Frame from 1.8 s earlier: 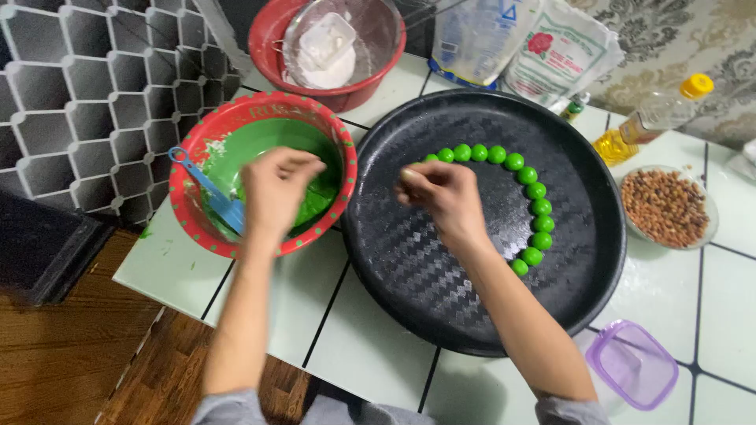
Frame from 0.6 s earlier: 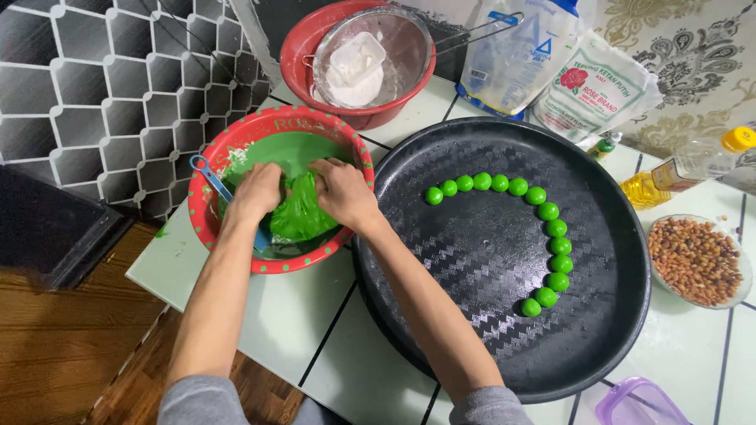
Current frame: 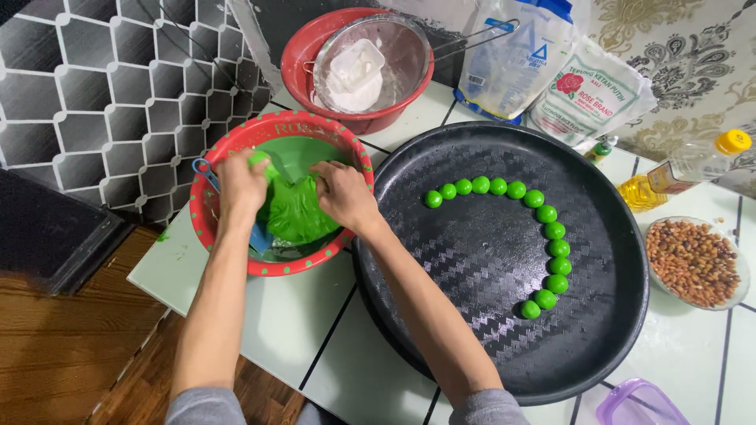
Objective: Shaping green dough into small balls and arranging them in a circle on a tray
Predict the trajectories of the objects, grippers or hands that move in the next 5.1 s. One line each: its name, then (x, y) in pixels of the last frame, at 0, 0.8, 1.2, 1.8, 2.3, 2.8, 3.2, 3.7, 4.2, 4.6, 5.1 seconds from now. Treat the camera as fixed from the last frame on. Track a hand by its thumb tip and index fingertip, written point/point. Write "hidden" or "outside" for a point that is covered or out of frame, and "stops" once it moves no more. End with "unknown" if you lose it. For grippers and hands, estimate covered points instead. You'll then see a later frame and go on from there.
small piece of green dough: (260, 162) (295, 166) (255, 146) (280, 156) (490, 223) (556, 232) (581, 246) (543, 241) (481, 200) (490, 206) (521, 292)
large lump of green dough: (298, 210) (305, 216) (306, 212) (332, 208) stops
left hand: (264, 163)/(257, 159) (313, 167)/(310, 154) (259, 137)/(259, 130) (262, 142)/(292, 158) (491, 206)/(494, 169) (550, 298)/(565, 185) (537, 230)/(556, 197) (563, 257)/(571, 211) (505, 208)/(493, 175) (494, 216)/(502, 218) (546, 242)/(567, 195)
right hand: (318, 180)/(310, 171) (293, 184)/(299, 179) (309, 177)/(307, 184) (353, 204)/(343, 179) (513, 238)/(494, 215) (534, 230)/(532, 197) (584, 242)/(559, 223) (567, 248)/(567, 193) (557, 248)/(551, 211) (538, 237)/(520, 214) (525, 238)/(507, 232)

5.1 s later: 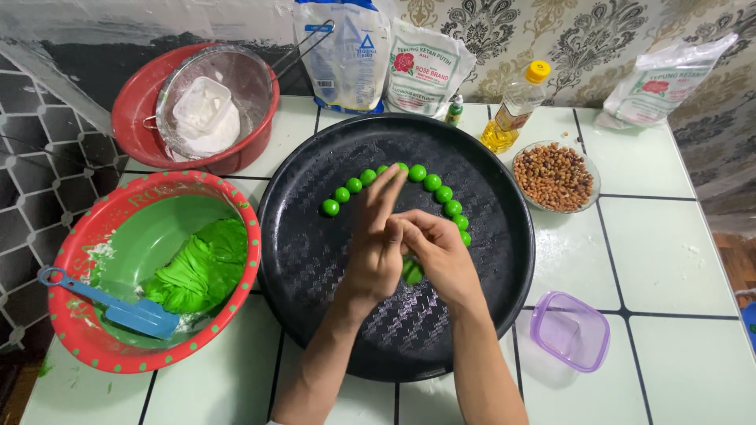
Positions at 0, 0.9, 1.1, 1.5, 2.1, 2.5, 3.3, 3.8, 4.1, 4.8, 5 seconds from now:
small piece of green dough: (412, 270) (387, 315) (391, 301) (414, 236) (403, 225) (405, 229) (454, 228) (415, 221) (366, 225) (415, 208) (441, 217)
left hand: (395, 224)/(407, 172) (383, 212)/(384, 192) (385, 213)/(386, 195) (418, 250)/(413, 217) (412, 230)/(411, 215) (399, 231)/(405, 216) (187, 213)/(191, 217) (417, 236)/(426, 192) (363, 218)/(380, 221) (428, 249)/(413, 172) (383, 257)/(334, 163)
right hand: (397, 221)/(381, 221) (391, 298)/(376, 274) (400, 292)/(392, 284) (414, 243)/(413, 219) (401, 231)/(396, 209) (407, 231)/(389, 225) (458, 204)/(451, 224) (462, 201)/(425, 165) (520, 192)/(437, 169) (400, 241)/(403, 186) (437, 213)/(428, 199)

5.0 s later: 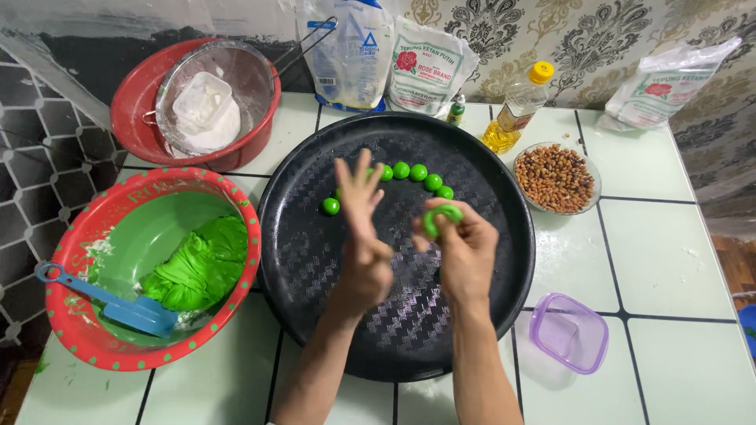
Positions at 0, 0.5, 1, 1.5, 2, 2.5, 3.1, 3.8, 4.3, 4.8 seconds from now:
small piece of green dough: (442, 218) (443, 224) (351, 202) (397, 210) (422, 226) (423, 227) (418, 225) (473, 251) (528, 276) (429, 250)
left hand: (384, 260)/(335, 163) (435, 239)/(429, 185) (356, 200)/(365, 178) (397, 211)/(407, 192) (407, 223)/(420, 208) (383, 207)/(434, 201) (377, 204)/(427, 197) (316, 283)/(348, 239) (512, 357)/(534, 254) (459, 289)/(433, 191)
right hand: (438, 214)/(429, 199) (432, 221)/(440, 182) (448, 220)/(443, 197) (422, 224)/(420, 219) (421, 231)/(396, 232) (401, 241)/(397, 237) (404, 248)/(392, 237) (328, 289)/(335, 212) (606, 238)/(556, 166) (484, 263)/(440, 208)

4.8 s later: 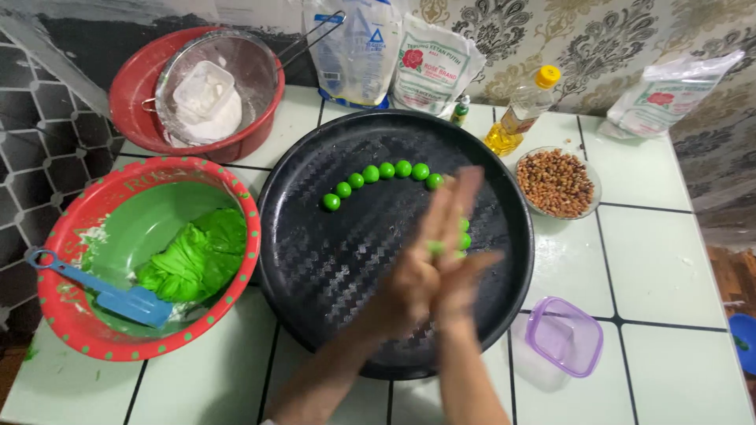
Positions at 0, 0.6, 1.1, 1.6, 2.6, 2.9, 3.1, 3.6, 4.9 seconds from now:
small piece of green dough: (436, 248) (408, 219) (414, 219) (378, 202) (413, 195) (388, 205) (425, 212) (429, 213) (436, 206)
left hand: (468, 287)/(444, 189) (414, 211)/(427, 198) (376, 190)/(401, 188) (383, 195)/(395, 188) (414, 206)/(413, 174) (384, 199)/(400, 186) (412, 222)/(427, 177) (417, 213)/(427, 194) (413, 208)/(439, 190)
right hand: (490, 263)/(446, 207) (433, 225)/(405, 206) (416, 222)/(405, 211) (452, 218)/(441, 188) (439, 228)/(418, 179) (429, 221)/(435, 181) (425, 221)/(454, 171) (429, 225)/(454, 176) (444, 217)/(467, 174)

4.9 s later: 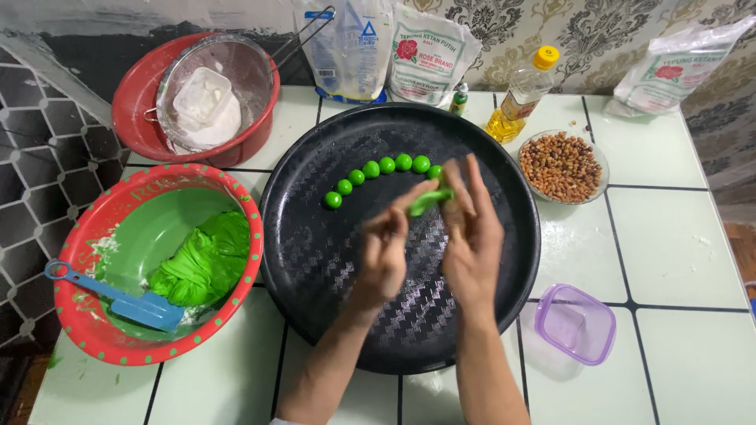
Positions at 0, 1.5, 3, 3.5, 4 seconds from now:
small piece of green dough: (430, 201) (386, 186) (420, 212) (419, 216) (383, 195)
left hand: (404, 205)/(432, 185) (380, 195)/(391, 170) (404, 214)/(434, 191) (400, 205)/(417, 197) (386, 198)/(395, 182)
right hand: (439, 212)/(461, 167) (422, 230)/(445, 163) (414, 224)/(427, 170) (425, 221)/(440, 169) (468, 215)/(466, 166)

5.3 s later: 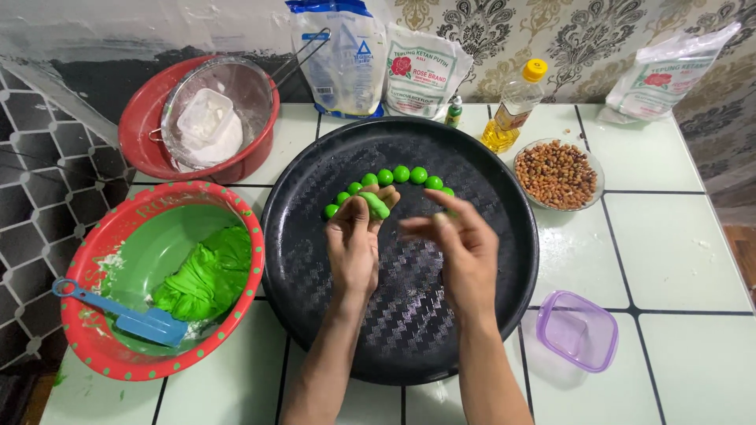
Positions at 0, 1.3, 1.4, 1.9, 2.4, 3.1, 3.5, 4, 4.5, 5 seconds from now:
small piece of green dough: (374, 205) (371, 209) (384, 217) (410, 233) (382, 200) (409, 227) (417, 199) (377, 215) (416, 233) (384, 194)
left hand: (363, 200)/(379, 189) (367, 208)/(377, 186) (378, 214)/(396, 196) (429, 238)/(434, 201) (383, 201)/(386, 175) (431, 238)/(424, 195) (384, 219)/(416, 182) (370, 212)/(389, 197) (430, 254)/(419, 202) (385, 215)/(389, 179)
right hand: (433, 219)/(425, 188) (426, 224)/(423, 181) (420, 224)/(430, 178) (410, 236)/(424, 186) (406, 240)/(417, 180) (415, 232)/(430, 184) (424, 218)/(458, 166) (414, 230)/(419, 186) (419, 240)/(439, 188) (401, 262)/(440, 184)

